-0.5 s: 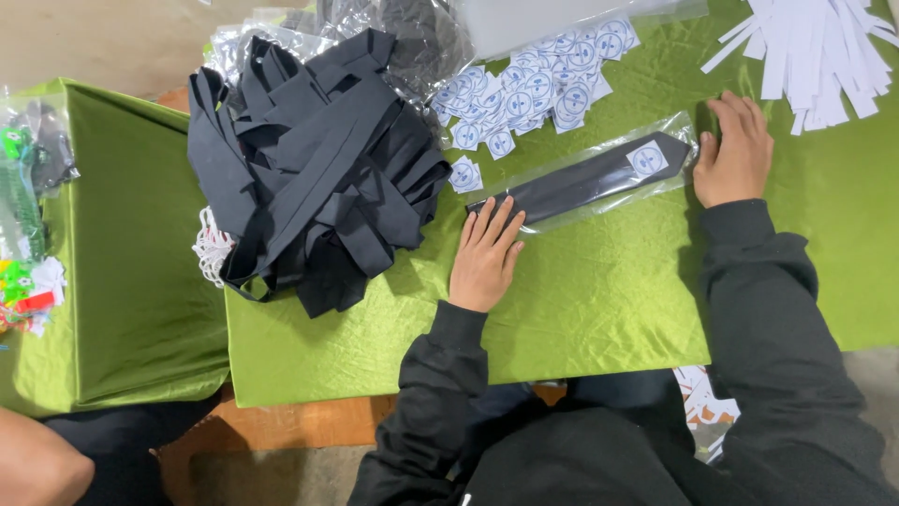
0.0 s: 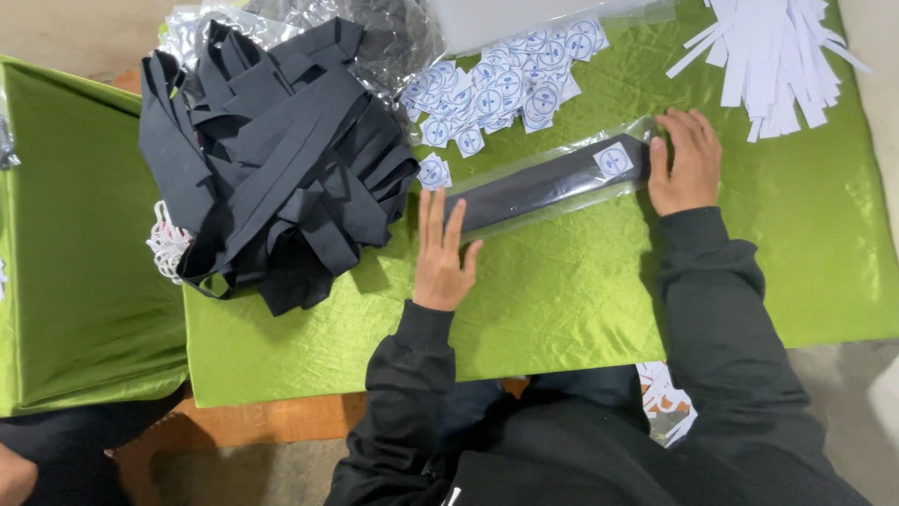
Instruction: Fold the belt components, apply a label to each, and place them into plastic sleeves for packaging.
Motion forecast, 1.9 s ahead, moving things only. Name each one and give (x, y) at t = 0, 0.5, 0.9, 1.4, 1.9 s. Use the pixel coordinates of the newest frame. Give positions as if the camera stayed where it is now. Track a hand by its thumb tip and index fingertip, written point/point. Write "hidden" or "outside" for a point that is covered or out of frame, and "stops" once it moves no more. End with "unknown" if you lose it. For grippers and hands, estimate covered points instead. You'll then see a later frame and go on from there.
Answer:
labeled black tie in clear plastic sleeve: (545, 184) (530, 192) (532, 205) (529, 217) (773, 101)
left hand: (476, 234)/(461, 198) (448, 227)/(435, 236) (444, 236)/(444, 230) (425, 233)/(427, 219) (425, 232)/(421, 208)
right hand: (663, 139)/(658, 121) (628, 152)/(634, 128) (623, 155)/(634, 124) (620, 186)/(623, 187) (872, 174)/(865, 177)

